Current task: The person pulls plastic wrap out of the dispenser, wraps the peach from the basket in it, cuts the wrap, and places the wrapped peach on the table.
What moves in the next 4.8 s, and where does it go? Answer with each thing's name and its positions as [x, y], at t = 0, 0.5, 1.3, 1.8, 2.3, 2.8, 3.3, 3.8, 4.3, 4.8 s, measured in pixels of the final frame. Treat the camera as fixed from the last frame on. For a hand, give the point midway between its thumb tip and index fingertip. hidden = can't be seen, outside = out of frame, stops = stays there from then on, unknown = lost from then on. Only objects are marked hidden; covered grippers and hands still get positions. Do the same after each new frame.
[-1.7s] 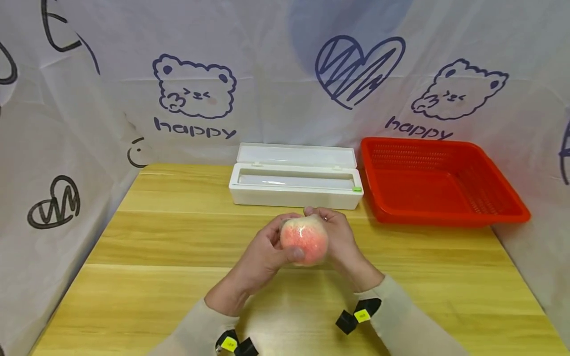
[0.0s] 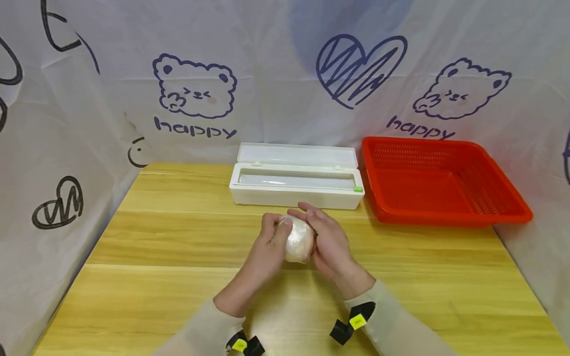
right hand: [300, 205] [292, 206] [289, 211] [286, 209] [287, 213] [292, 211] [294, 211] [297, 209] [299, 209] [294, 211]

